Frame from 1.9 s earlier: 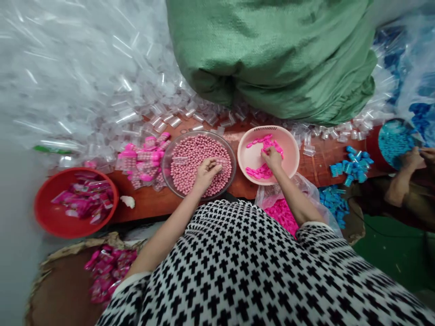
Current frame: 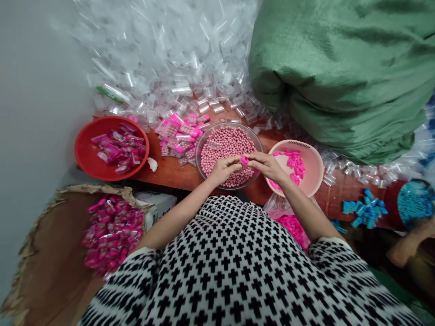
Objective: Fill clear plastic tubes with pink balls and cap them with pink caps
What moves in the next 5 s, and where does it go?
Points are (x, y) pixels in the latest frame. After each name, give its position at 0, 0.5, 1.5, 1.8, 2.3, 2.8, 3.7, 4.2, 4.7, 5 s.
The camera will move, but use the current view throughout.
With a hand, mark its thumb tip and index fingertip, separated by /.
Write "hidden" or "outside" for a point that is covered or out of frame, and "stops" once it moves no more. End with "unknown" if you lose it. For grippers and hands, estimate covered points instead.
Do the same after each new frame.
clear plastic tube: (235, 162) (234, 160) (192, 135) (167, 119) hidden hidden hidden hidden hidden hidden
pink cap: (244, 161) (243, 160) (204, 133) (175, 117) (172, 117) hidden hidden hidden hidden hidden
clear plastic tube: hidden hidden hidden hidden (264, 124) (254, 143) (237, 154) (227, 159) (237, 162) (248, 161)
left hand: (243, 166)/(246, 160) (238, 165)/(240, 159) (200, 135)/(201, 133) (174, 122)/(172, 116) (214, 146)/(213, 143) (227, 152)/(227, 151) (237, 156)/(236, 150) (237, 161)/(232, 156) (248, 164)/(243, 159) (258, 163)/(254, 158)

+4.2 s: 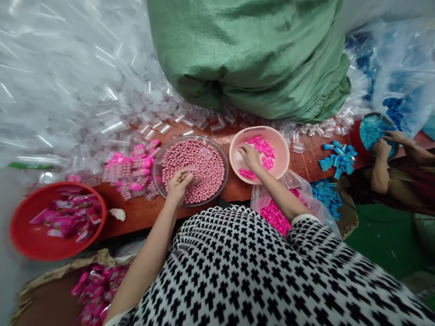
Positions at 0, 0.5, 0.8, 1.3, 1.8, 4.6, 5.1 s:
clear plastic tube: (184, 177) (194, 175) (203, 171) (198, 174) (193, 179) hidden hidden
pink cap: hidden (243, 145) (226, 150) (205, 159) (197, 170) hidden hidden
clear plastic tube: hidden hidden hidden hidden hidden (195, 156) (187, 176)
left hand: (194, 175)/(191, 171) (204, 174)/(202, 169) (211, 169)/(209, 164) (204, 176)/(205, 167) (200, 179)/(203, 174) unknown
right hand: (237, 151)/(235, 150) (249, 145)/(248, 146) (228, 158)/(226, 152) (210, 169)/(206, 160) (204, 178)/(199, 172) (193, 160)/(193, 157) (185, 180)/(187, 178)

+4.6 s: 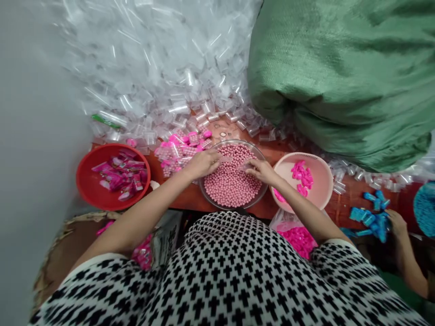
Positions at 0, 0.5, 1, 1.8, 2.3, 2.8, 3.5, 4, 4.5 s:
clear plastic tube: hidden (225, 185) (227, 175) (230, 163) (230, 169) (229, 176) (239, 183) (233, 183) (236, 185)
clear plastic tube: (246, 166) (239, 184) (249, 165) (249, 166) (249, 167) (254, 166) stops
right hand: (244, 170)/(243, 165) (240, 191)/(236, 186) (253, 177)/(251, 177) (237, 176)/(235, 175) (244, 178)/(245, 172) (248, 182)/(251, 176) (252, 192)/(248, 184) (251, 187)/(251, 180) (287, 193)/(283, 189)

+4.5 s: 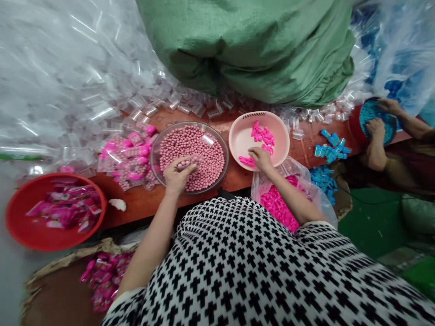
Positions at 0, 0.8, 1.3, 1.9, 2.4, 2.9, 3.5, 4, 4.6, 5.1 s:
clear plastic tube: (185, 164) (188, 159) (191, 161) (182, 162) (180, 163) (174, 167) (180, 168) (181, 169) (167, 158) (164, 156)
pink cap: hidden (255, 137) (203, 152) (194, 140) (188, 153) (189, 145) (181, 156) (184, 158) (167, 148) (162, 135)
left hand: (194, 163)/(188, 157) (199, 159)/(195, 150) (201, 165)/(199, 154) (190, 164)/(188, 154) (191, 165)/(188, 156) (183, 167)/(180, 159) (190, 166)/(189, 162) (192, 167)/(192, 161) (179, 162)/(178, 150) (175, 160)/(175, 150)
right hand: (248, 155)/(245, 153) (252, 144)/(253, 141) (208, 163)/(201, 156) (199, 145)/(198, 146) (195, 161)/(188, 155) (193, 156)/(190, 152) (189, 167)/(189, 163) (192, 167)/(193, 165) (184, 155)/(151, 142) (171, 153)/(156, 132)

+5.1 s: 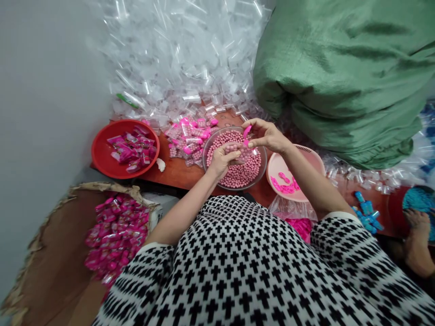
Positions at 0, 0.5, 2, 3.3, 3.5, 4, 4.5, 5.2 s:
clear plastic tube: (234, 147) (236, 150) (230, 158) (229, 155) (232, 153) (234, 151) (235, 151) (238, 157)
left hand: (242, 153)/(240, 146) (248, 155)/(243, 148) (239, 161)/(235, 156) (241, 157)/(239, 152) (242, 156)/(241, 151) (242, 155)/(240, 147) (243, 155)/(241, 148) (247, 158)/(248, 154)
right hand: (248, 147)/(242, 128) (246, 145)/(246, 130) (244, 154)/(241, 149) (248, 153)/(247, 141) (252, 151)/(253, 140) (251, 148)/(249, 135) (250, 152)/(248, 140) (246, 161)/(247, 157)

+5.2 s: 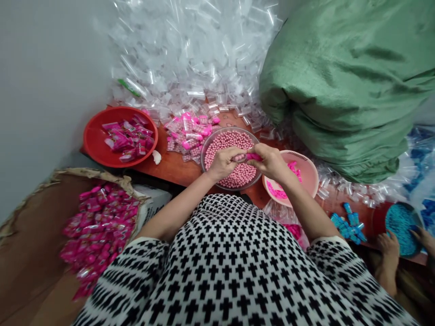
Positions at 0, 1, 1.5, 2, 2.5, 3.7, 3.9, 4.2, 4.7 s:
clear plastic tube: (239, 158) (223, 152) (214, 149) hidden hidden hidden hidden hidden hidden
pink cap: (253, 157) (236, 149) (224, 146) hidden hidden hidden hidden hidden hidden
clear plastic tube: hidden hidden hidden (193, 145) (200, 147) (227, 153) (229, 152) (244, 159) (245, 161)
left hand: (247, 159)/(249, 156) (230, 155)/(230, 149) (221, 150)/(220, 144) (200, 144)/(198, 139) (194, 137)/(204, 142) (233, 155)/(233, 149) (236, 155)/(235, 148) (250, 163)/(250, 156) (251, 165)/(248, 158)
right hand: (246, 162)/(247, 159) (238, 150)/(232, 151) (227, 144)/(225, 144) (195, 121)/(199, 121) (204, 128)/(202, 124) (255, 153)/(252, 153) (264, 160)/(261, 159) (290, 178)/(287, 178) (286, 173)/(289, 170)

